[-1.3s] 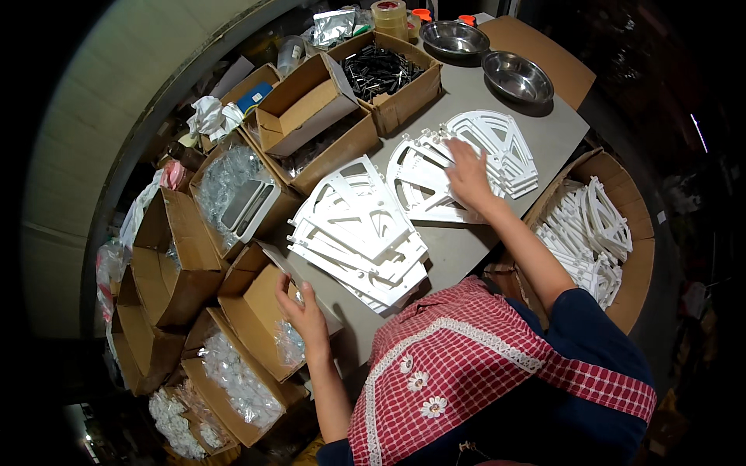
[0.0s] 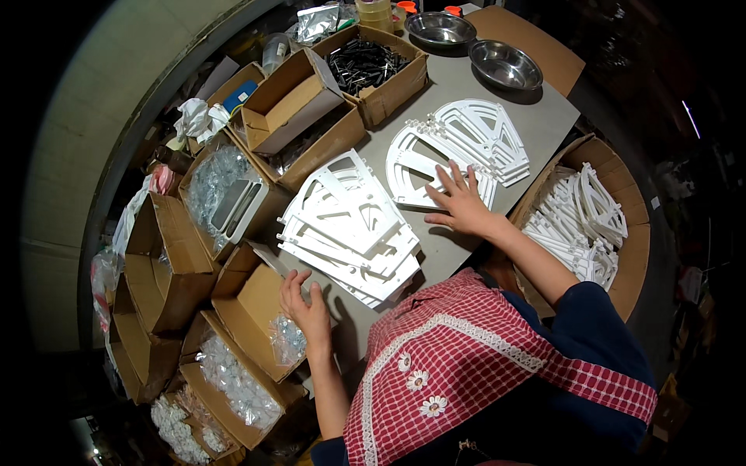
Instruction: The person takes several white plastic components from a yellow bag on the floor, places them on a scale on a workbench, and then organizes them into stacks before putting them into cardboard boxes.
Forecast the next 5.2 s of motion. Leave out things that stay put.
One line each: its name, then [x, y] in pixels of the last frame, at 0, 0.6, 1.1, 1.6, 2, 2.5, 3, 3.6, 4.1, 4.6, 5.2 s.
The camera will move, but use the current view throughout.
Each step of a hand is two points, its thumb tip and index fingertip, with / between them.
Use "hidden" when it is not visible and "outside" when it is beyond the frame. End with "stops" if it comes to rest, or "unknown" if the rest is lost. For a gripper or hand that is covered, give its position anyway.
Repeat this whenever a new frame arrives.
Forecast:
white fan-shaped plastic frame: [357, 202] [352, 201] [368, 156] [491, 115] [488, 128] [487, 127] [485, 127] [492, 126] [498, 132] stops
white fan-shaped plastic frame: [345, 233] [345, 233] [345, 233] [345, 233] [345, 233] [345, 233] [345, 233] [345, 233] [345, 233] [343, 240] [353, 253]
left hand: [315, 287]/[306, 274] [320, 279]/[305, 265] [311, 282]/[288, 271] [314, 278]/[294, 264] [314, 278]/[292, 265] [315, 279]/[293, 264] [317, 282]/[295, 266] [319, 282]/[294, 265] [317, 283]/[294, 269] [309, 280]/[291, 273] [312, 293]/[289, 284]
right hand: [429, 217]/[434, 183] [365, 226]/[373, 213] [405, 169]/[411, 167] [532, 117]/[525, 125] [529, 144]/[527, 140] [475, 133]/[451, 121] [480, 131]/[474, 130] [457, 122]/[468, 122] [419, 206]/[421, 202] [379, 239]/[389, 227] [417, 221]/[414, 223]

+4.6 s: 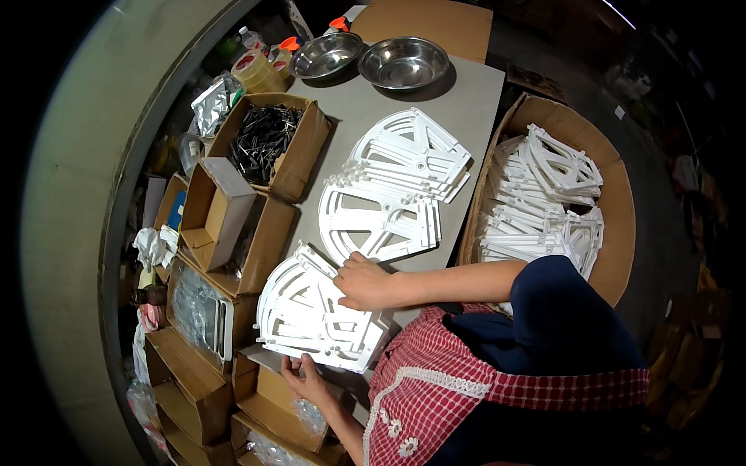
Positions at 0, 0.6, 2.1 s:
white fan-shaped plastic frame: [319, 309] [331, 317] [315, 332]
right hand: [344, 302]/[349, 286] [366, 278]/[366, 279] [370, 353]/[368, 341]

